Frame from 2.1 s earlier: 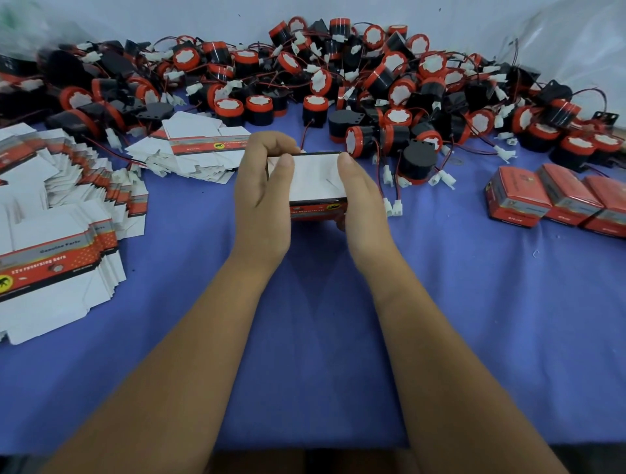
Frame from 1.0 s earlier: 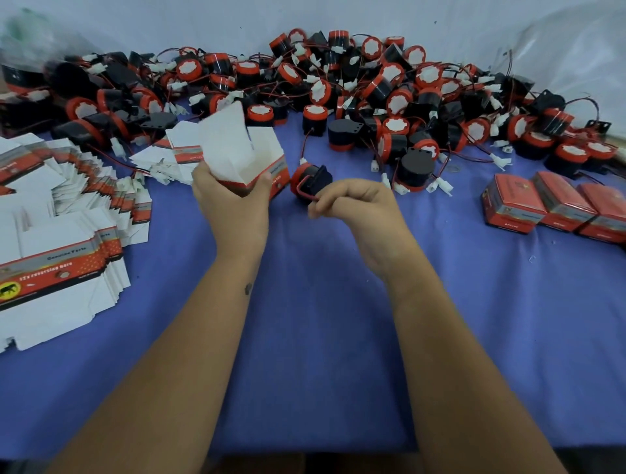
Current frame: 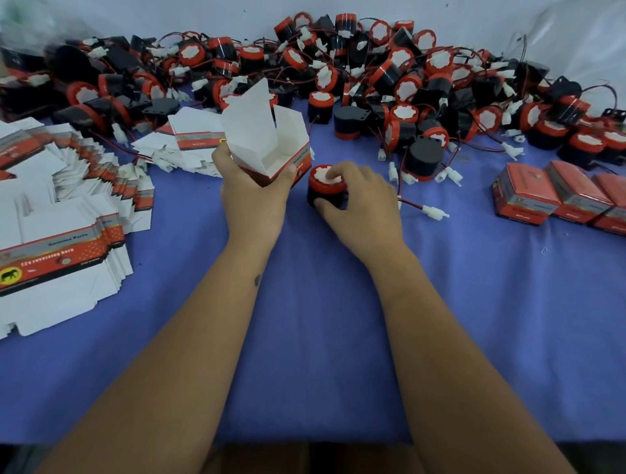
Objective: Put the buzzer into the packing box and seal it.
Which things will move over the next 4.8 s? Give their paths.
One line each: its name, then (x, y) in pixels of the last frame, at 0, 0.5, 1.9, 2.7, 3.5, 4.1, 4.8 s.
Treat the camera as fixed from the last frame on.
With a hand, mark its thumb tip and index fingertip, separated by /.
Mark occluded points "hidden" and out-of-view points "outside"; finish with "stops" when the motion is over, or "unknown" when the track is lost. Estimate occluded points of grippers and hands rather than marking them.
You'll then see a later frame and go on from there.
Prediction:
red and white packing box: (271, 142) (306, 170) (311, 179) (315, 185) (317, 187) (315, 187) (318, 204)
red and black wired buzzer: (327, 187) (363, 140) (298, 181) (300, 188) (305, 189) (305, 191) hidden
left hand: (296, 161)/(243, 143) (335, 189)/(292, 165) (312, 200)/(291, 159) (309, 183)/(301, 152) (318, 187)/(307, 154) (280, 156)/(313, 157) (296, 187)/(306, 176)
right hand: (318, 198)/(329, 173) (348, 164)/(373, 132) (374, 169)/(382, 206) (374, 136)/(333, 164) (330, 186)/(331, 174) (335, 183)/(325, 166) (360, 203)/(332, 181)

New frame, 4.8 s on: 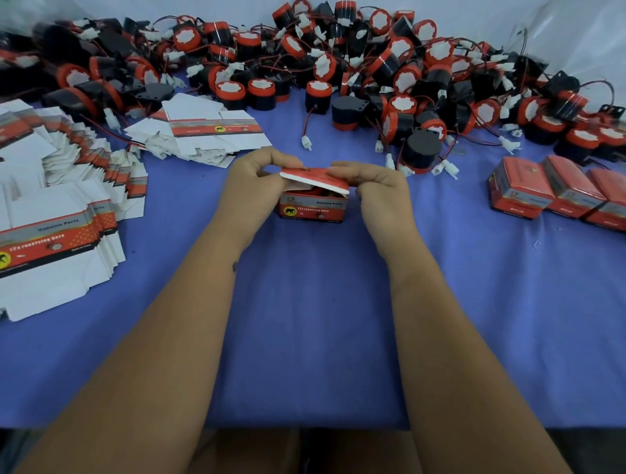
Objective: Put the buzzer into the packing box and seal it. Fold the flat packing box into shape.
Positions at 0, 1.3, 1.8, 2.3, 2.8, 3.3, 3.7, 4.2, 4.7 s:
red and white packing box: (314, 193) (314, 187) (314, 185) (312, 183) (318, 181) (487, 175) (517, 181) stops
red and white packing box: (214, 125) (214, 125) (214, 125) (214, 125) (214, 125) (214, 125) (214, 125) (240, 146) (283, 174)
left hand: (293, 176)/(303, 165) (299, 178)/(301, 159) (285, 178)/(299, 150) (308, 196)/(313, 172) (304, 192)/(326, 171) (386, 217)/(408, 213) (387, 220)/(403, 217) (259, 177)/(254, 154) (267, 179)/(266, 152)
right hand: (356, 194)/(329, 171) (325, 181)/(323, 170) (328, 178)/(331, 180) (325, 200)/(322, 177) (322, 203)/(321, 184) (466, 202)/(479, 187) (442, 189)/(461, 173) (303, 193)/(311, 168) (302, 203)/(315, 168)

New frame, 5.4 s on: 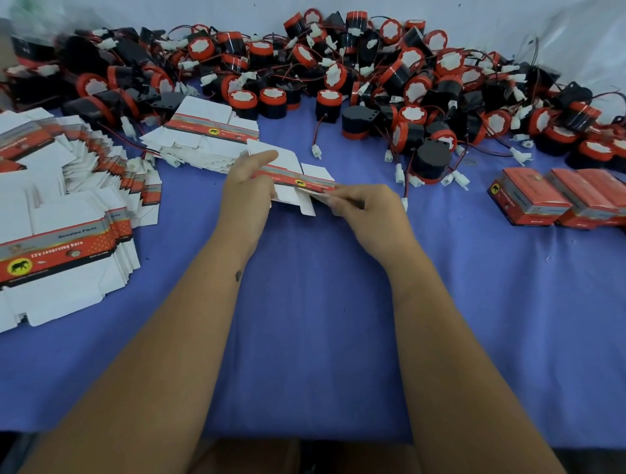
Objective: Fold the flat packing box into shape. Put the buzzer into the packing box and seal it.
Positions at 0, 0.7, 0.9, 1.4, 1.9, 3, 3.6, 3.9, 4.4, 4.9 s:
red and white packing box: (290, 179) (290, 163) (295, 160) (310, 170) (319, 173) (316, 184) (324, 184) (311, 161) (289, 146) (250, 124)
red and black wired buzzer: (408, 137) (408, 137) (408, 137) (408, 137) (408, 137) (408, 137) (408, 137) (408, 137) (394, 156) (332, 170)
left hand: (267, 189)/(275, 147) (249, 132)/(276, 132) (252, 129)/(281, 135) (268, 123)/(297, 132) (304, 156)/(312, 129) (304, 174)/(308, 152) (290, 144)/(291, 137) (331, 200)/(285, 140) (313, 183)/(268, 143) (263, 137)/(245, 139)
right hand: (330, 199)/(324, 198) (287, 206)/(321, 134) (303, 178)/(323, 131) (326, 153)/(341, 125) (334, 173)/(333, 142) (326, 176)/(327, 153) (342, 165)/(332, 157) (356, 184)/(354, 153) (364, 212)/(349, 209) (397, 188)/(391, 194)

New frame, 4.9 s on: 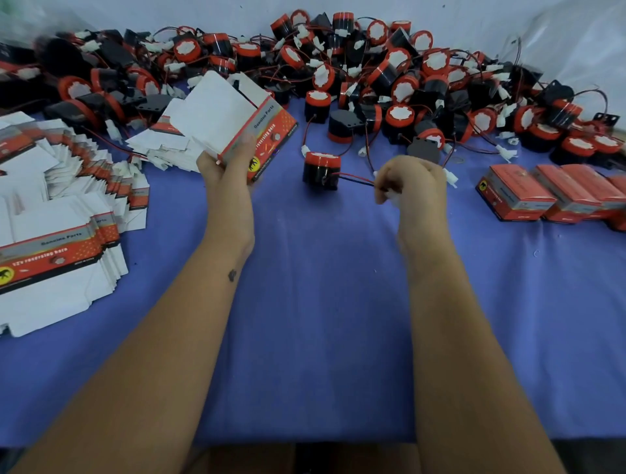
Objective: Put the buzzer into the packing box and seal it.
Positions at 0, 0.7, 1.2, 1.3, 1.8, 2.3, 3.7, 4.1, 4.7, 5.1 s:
red and white packing box: (238, 125) (251, 137) (285, 157) (282, 155) (305, 165) (303, 166) (315, 183) (316, 183) (314, 174) (315, 176)
red and black wired buzzer: (322, 170) (318, 170) (348, 138) (324, 150) (304, 172) (301, 176) (305, 189) (304, 188) (312, 185) (317, 186)
left hand: (251, 138)/(233, 140) (285, 158)/(236, 146) (302, 184)/(268, 148) (306, 188)/(274, 155) (300, 204)/(296, 160) (298, 207)/(298, 163) (317, 213)/(305, 172) (314, 212)/(303, 169) (307, 162)/(302, 145) (303, 173)/(295, 148)
right hand: (387, 187)/(381, 192) (311, 189)/(315, 147) (332, 163)/(362, 121) (319, 179)/(333, 129) (306, 200)/(299, 153) (292, 186)/(300, 164) (337, 161)/(334, 139) (340, 173)/(344, 155) (331, 183)/(317, 164) (344, 175)/(331, 159)

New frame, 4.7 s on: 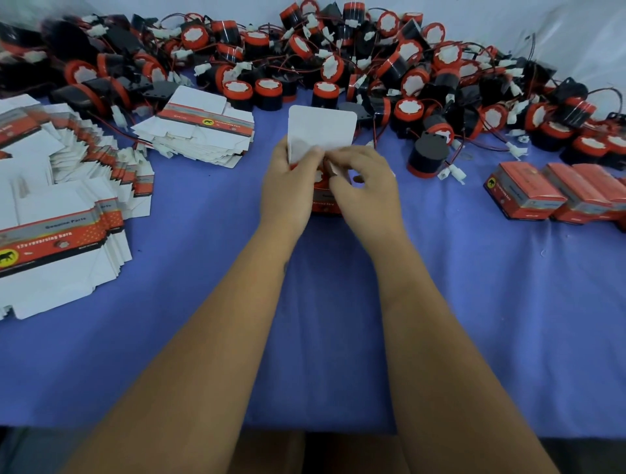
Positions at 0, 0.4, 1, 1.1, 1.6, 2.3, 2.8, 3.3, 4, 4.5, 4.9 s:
red and white packing box: (321, 166) (322, 168) (319, 171) (321, 171) (318, 193) (318, 191) (317, 187) (319, 188) (320, 179) (317, 180) (314, 188)
red and black wired buzzer: (319, 177) (323, 178) (306, 178) (311, 182) hidden hidden hidden hidden hidden hidden hidden
left hand: (314, 153)/(309, 136) (310, 165)/(302, 139) (291, 156)/(312, 149) (294, 166)/(312, 148) (284, 168)/(306, 156) (310, 181)/(312, 157) (309, 198)/(314, 156) (301, 176)/(312, 147) (307, 169)/(310, 165) (311, 189)/(320, 163) (288, 143)/(302, 127)
right hand: (337, 176)/(324, 156) (352, 167)/(338, 150) (338, 169)/(361, 140) (339, 172)/(345, 144) (351, 189)/(330, 171) (320, 190)/(320, 161) (325, 178)/(321, 160) (330, 172)/(323, 157) (350, 161)/(340, 164) (352, 198)/(325, 181) (318, 197)/(338, 183)

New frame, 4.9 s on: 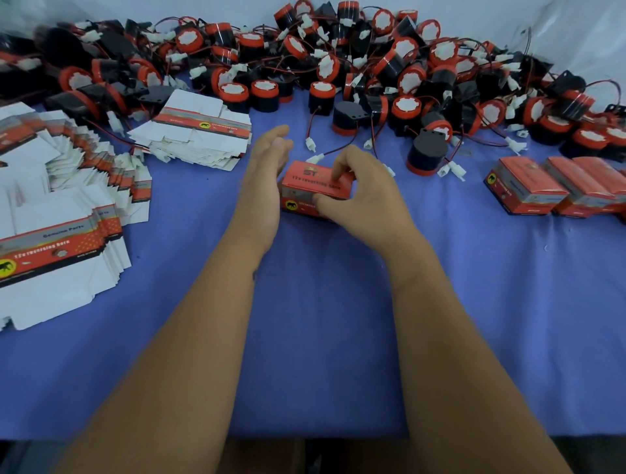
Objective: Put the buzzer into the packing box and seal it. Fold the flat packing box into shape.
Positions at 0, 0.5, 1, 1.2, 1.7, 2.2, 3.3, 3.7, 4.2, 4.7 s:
red and white packing box: (313, 189) (487, 179) (496, 185) stops
red and white packing box: (202, 121) (202, 121) (245, 138) (292, 184) (297, 171) (295, 201) (294, 180) (333, 158) (285, 160) (332, 160)
left hand: (286, 144)/(300, 127) (323, 188)/(335, 183) (274, 170)/(274, 138) (280, 177)/(283, 161) (315, 217)/(295, 136) (309, 135)/(312, 115) (205, 100)/(254, 98) (250, 110)/(297, 106) (222, 124)/(268, 127) (316, 153)/(323, 125)
right hand: (317, 198)/(338, 183) (505, 193)/(527, 187) (311, 199)/(319, 173) (305, 209)/(315, 169) (320, 190)/(336, 139) (328, 163)/(310, 156) (300, 188)/(316, 144) (353, 154)/(359, 133) (291, 184)/(314, 138) (340, 157)/(336, 150)

